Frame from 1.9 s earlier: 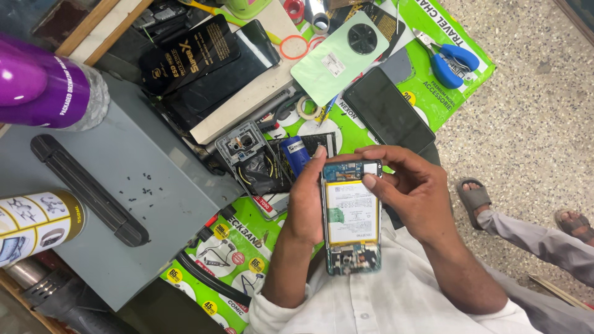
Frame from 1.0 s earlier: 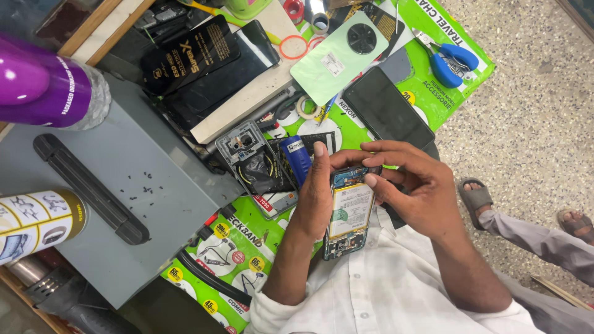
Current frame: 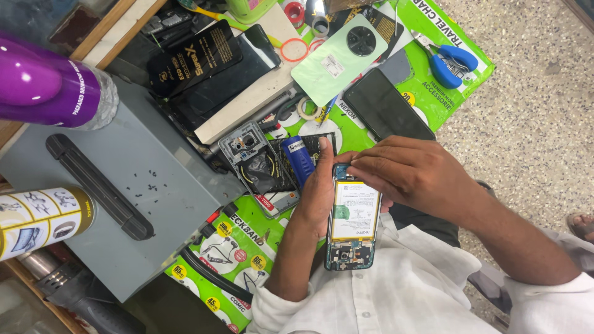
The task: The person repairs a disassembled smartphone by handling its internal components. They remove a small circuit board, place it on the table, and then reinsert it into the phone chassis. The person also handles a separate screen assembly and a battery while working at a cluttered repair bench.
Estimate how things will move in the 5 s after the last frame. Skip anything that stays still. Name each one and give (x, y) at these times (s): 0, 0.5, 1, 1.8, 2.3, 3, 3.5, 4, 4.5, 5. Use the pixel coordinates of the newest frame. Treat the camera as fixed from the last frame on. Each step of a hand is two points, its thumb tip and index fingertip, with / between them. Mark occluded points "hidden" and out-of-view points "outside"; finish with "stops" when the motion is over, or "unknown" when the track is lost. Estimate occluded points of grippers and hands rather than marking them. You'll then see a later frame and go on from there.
opened smartphone chassis: (354, 218) (346, 194) (334, 184) (373, 177) (255, 145) (235, 253) (251, 203) (264, 196) (283, 138) (268, 145)
small blue circuit board: (345, 172) (328, 155) (302, 154) (363, 229) (295, 190) hidden hidden hidden (308, 186) (315, 177)
black smartphone: (388, 110) (388, 110) (388, 110) (388, 110) (392, 118) (402, 112) stops
blue cylindrical tool: (300, 160) (300, 160) (300, 160) (300, 160) (300, 160) (300, 160) (319, 163) (334, 161) (329, 165) (325, 175)
left hand: (320, 140)/(376, 163) (285, 137)/(350, 135) (256, 144)/(318, 124) (366, 177)/(381, 169) (248, 149)/(266, 127) (249, 278)/(260, 270) (251, 220)/(268, 189) (245, 180)/(306, 196) (259, 137)/(283, 131) (258, 151)/(263, 138)
right hand: (361, 181)/(356, 163) (387, 164)/(385, 142) (355, 213)/(357, 168) (402, 142)/(417, 104) (389, 153)/(422, 110) (330, 163)/(337, 134) (315, 200)/(323, 155) (322, 193)/(329, 153) (332, 178)/(335, 156) (334, 181)/(334, 167)

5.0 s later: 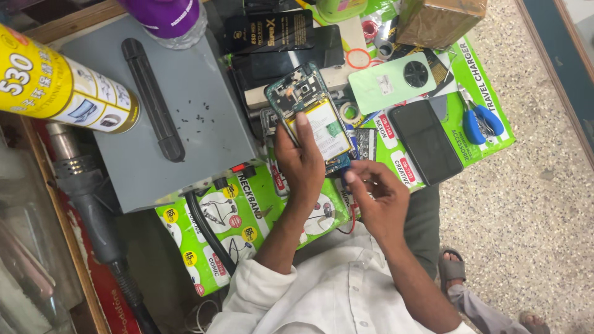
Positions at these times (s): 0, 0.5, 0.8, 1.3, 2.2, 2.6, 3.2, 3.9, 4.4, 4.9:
opened smartphone chassis: (311, 119) (305, 126) (301, 127) (302, 126) (306, 124) (311, 125) (312, 125) (307, 126) stops
small blue circuit board: (338, 164) (347, 159) (350, 162) (357, 158) (350, 156) (354, 158) (352, 160) stops
left hand: (302, 119)/(307, 113) (297, 137)/(295, 122) (291, 136)/(291, 119) (291, 134)/(293, 120) (292, 131)/(299, 122) (297, 132)/(304, 124) (297, 128)/(307, 120) (298, 137)/(298, 123) stops
right hand: (351, 177)/(355, 164) (345, 170)/(352, 157) (354, 170)/(359, 150) (360, 169)/(370, 152) (352, 168)/(367, 148) (355, 167)/(371, 146) (356, 169)/(361, 150) (349, 177)/(366, 150) stops

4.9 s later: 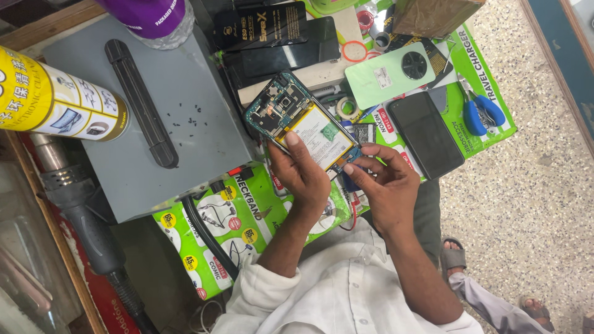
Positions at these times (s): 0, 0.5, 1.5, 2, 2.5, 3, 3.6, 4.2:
opened smartphone chassis: (302, 126) (302, 125) (321, 116) (332, 102) (334, 100) (334, 102) (334, 102) (342, 101)
small blue circuit board: (347, 159) (349, 159) (362, 156) (363, 150) (365, 149) (363, 152) (365, 150) (368, 150)
left hand: (293, 138)/(293, 121) (293, 139)/(291, 118) (333, 142)/(309, 108) (357, 153)/(330, 95) (359, 151)/(335, 95) (351, 158)/(333, 90) (350, 148)/(331, 99) (353, 146)/(341, 105)
right hand: (350, 172)/(363, 150) (353, 170)/(363, 155) (368, 154)/(365, 143) (373, 147)/(369, 136) (371, 150)/(370, 137) (371, 150)/(368, 137) (366, 157)/(368, 138) (366, 158)/(364, 137)

